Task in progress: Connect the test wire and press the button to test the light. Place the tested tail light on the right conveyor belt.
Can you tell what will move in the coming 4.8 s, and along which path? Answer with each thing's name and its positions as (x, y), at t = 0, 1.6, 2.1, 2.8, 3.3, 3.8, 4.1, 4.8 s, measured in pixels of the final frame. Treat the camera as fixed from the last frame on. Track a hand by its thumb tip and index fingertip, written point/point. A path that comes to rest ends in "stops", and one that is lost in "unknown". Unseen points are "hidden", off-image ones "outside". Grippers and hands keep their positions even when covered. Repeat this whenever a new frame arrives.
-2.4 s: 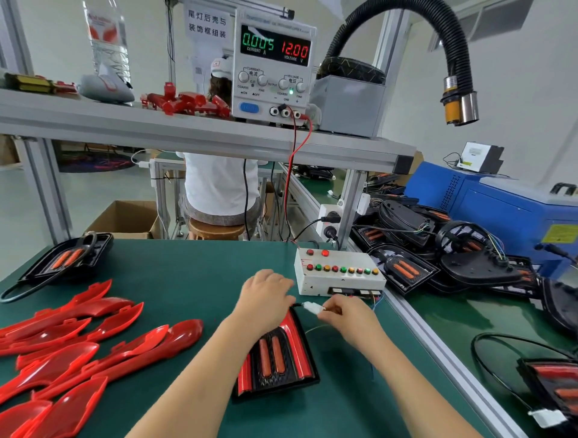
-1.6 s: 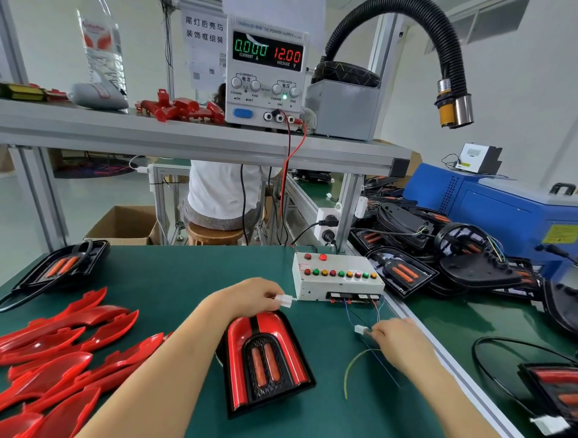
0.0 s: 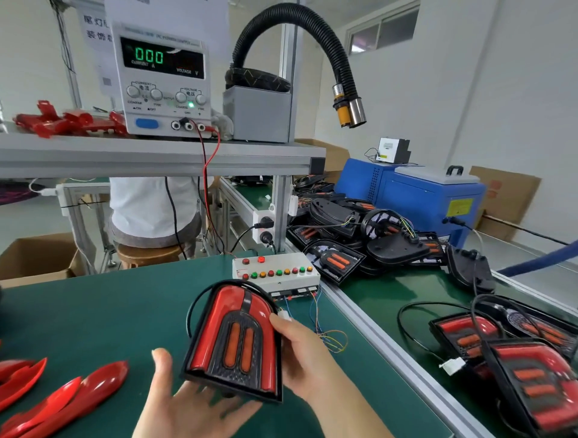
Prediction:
assembled red and black tail light: (237, 341) (417, 297) (413, 301) (349, 309) stops
black tail light base with cable: outside outside outside outside outside outside outside (182, 295)
left hand: (151, 345)/(258, 361) (393, 304)/(398, 310) (415, 320)/(409, 317) (59, 288)/(52, 284) (8, 318)/outside outside outside (179, 307)/(183, 290)
right hand: (263, 321)/(253, 324) (414, 299)/(451, 295) unknown

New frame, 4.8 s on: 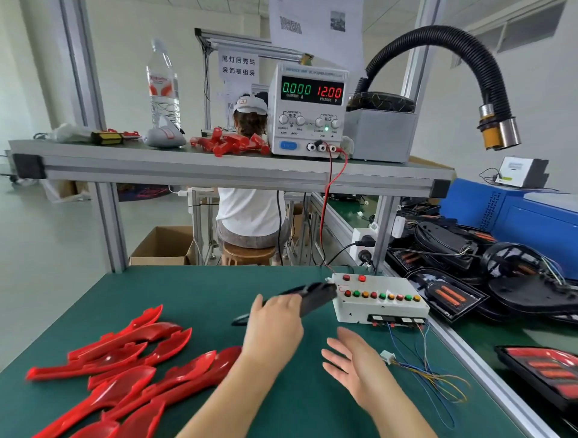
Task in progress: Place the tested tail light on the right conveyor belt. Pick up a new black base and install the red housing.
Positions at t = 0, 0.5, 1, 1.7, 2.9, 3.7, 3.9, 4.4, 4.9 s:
black tail light base with cable: (300, 300) (314, 351) (319, 365) (310, 390) (297, 405) (303, 408) (295, 395) stops
curved red plastic housing: (176, 378) (176, 378) (176, 378) (176, 378) (199, 352) (319, 381) (332, 401) (333, 388) (336, 399)
left hand: (294, 310)/(297, 295) (317, 435)/(322, 392) (305, 387)/(296, 384) (287, 348)/(284, 362) (203, 325)/(211, 320) (327, 392)/(327, 361) (340, 402)/(335, 370) (342, 398)/(335, 357) (339, 419)/(323, 394)
right hand: (336, 332)/(335, 331) (354, 332)/(348, 337) (346, 357)/(344, 344) (344, 364)/(336, 370) (334, 366)/(325, 379) (341, 374)/(314, 379) (344, 365)/(314, 381) stops

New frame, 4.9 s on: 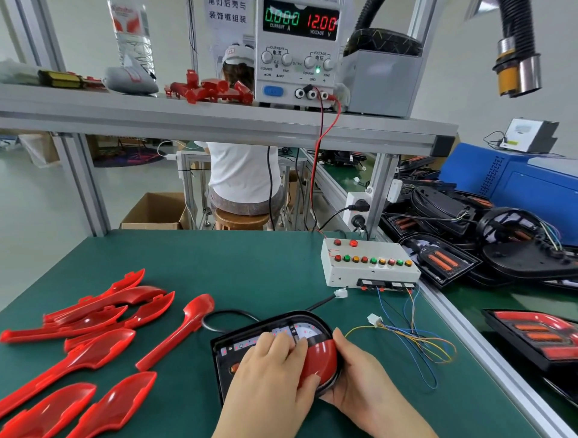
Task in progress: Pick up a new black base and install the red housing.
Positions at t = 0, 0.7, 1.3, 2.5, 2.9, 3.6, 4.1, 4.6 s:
black tail light base with cable: (275, 358) (273, 358) (273, 358) (295, 333) (296, 332) (299, 322) (297, 326) (294, 333)
curved red plastic housing: (316, 363) (317, 364) (317, 364) (308, 354) (308, 354) (311, 342) (309, 345) (308, 352)
left hand: (320, 382)/(306, 357) (311, 376)/(292, 348) (307, 376)/(292, 344) (280, 369)/(274, 337) (279, 373)/(271, 336) (278, 368)/(279, 334) (257, 354)/(272, 337) (265, 351)/(266, 345)
right hand: (330, 330)/(299, 348) (323, 334)/(300, 338) (322, 335)/(306, 342) (325, 342)/(321, 314) (327, 340)/(321, 311) (339, 326)/(324, 313) (330, 337)/(325, 312) (331, 332)/(322, 313)

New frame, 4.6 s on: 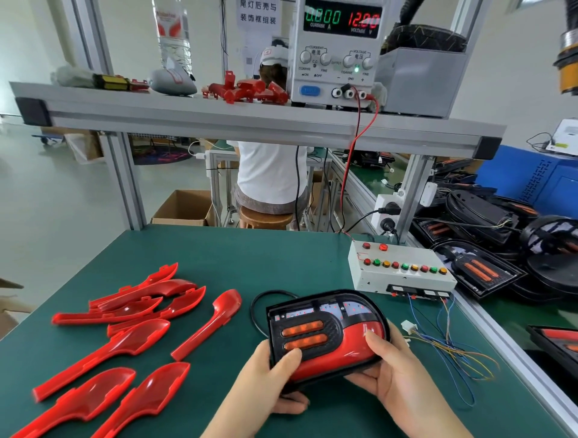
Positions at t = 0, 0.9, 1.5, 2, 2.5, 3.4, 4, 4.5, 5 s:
black tail light base with cable: (325, 336) (325, 336) (328, 341) (316, 350) (304, 359) (307, 359) (311, 364) stops
curved red plastic housing: (341, 356) (340, 357) (342, 360) (333, 371) (323, 381) (325, 381) (330, 386) stops
curved red plastic housing: (154, 292) (154, 292) (154, 292) (154, 289) (173, 276) (230, 243) (281, 290) (308, 315) (313, 324)
left hand: (296, 351)/(296, 346) (289, 339)/(288, 302) (273, 307)/(270, 301) (169, 287)/(171, 270) (179, 271)/(181, 255) (233, 239)/(233, 239) (283, 297)/(287, 275) (308, 319)/(314, 300) (316, 317)/(322, 297)
right hand: (364, 338)/(353, 317) (372, 323)/(362, 314) (381, 317)/(357, 321) unknown

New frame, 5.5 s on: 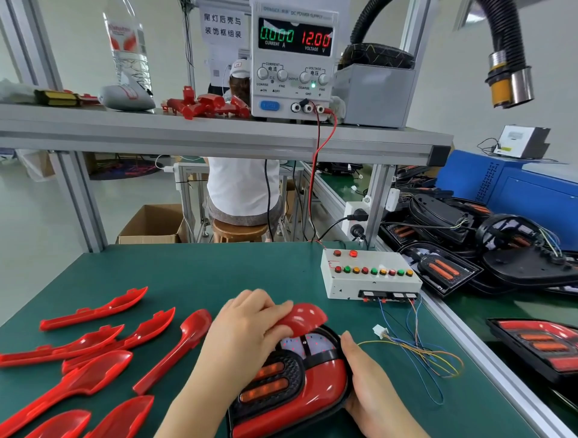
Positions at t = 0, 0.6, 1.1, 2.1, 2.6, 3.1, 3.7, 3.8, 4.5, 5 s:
curved red plastic housing: (305, 400) (304, 400) (303, 400) (302, 399) (301, 400) (301, 402) (304, 405) (305, 405) (305, 405) (316, 405)
curved red plastic housing: (294, 321) (291, 338) (287, 320) (296, 342) (295, 343) (295, 344) (299, 346) (299, 346) (298, 347) (293, 351)
left hand: (292, 327)/(295, 301) (297, 332)/(301, 309) (282, 322)/(290, 303) (296, 316)/(301, 327) (286, 318)/(295, 318) (277, 321)/(294, 306) (276, 322)/(295, 306) (281, 322)/(295, 312) (266, 324)/(295, 295) (271, 311)/(259, 356)
right hand: (336, 333)/(310, 343) (339, 330)/(310, 338) (335, 330)/(311, 338) (328, 339)/(313, 343) (326, 341)/(313, 346) (325, 344)/(315, 349) (328, 338)/(308, 342) (328, 340)/(309, 344) (324, 341)/(308, 345) (331, 341)/(317, 347)

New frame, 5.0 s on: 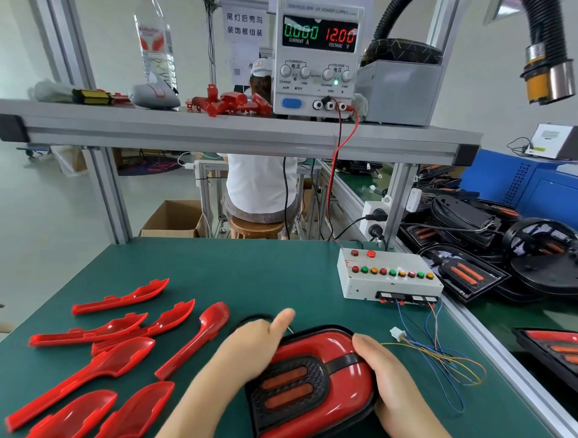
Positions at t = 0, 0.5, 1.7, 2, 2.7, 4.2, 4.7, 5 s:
black tail light base with cable: (309, 381) (312, 389) (332, 367) (340, 364) (300, 343) (290, 345) stops
curved red plastic housing: (331, 403) (339, 412) (370, 367) (376, 363) (329, 337) (323, 329) stops
curved red plastic housing: (309, 348) (309, 349) (302, 330) (316, 328) (269, 334) hidden (255, 334) (255, 334)
left hand: (288, 307)/(275, 351) (268, 317)/(272, 315) (299, 306)/(288, 295) (315, 303)/(300, 303) (267, 299)/(265, 316) (301, 296)/(300, 276) (360, 327)/(365, 329) (340, 316)/(339, 320)
right hand: (347, 341)/(333, 346) (362, 323)/(338, 325) (342, 326)/(324, 329) (365, 310)/(330, 326) (373, 372)/(367, 348) (385, 332)/(390, 314) (374, 333)/(375, 310) (440, 317)/(430, 308)

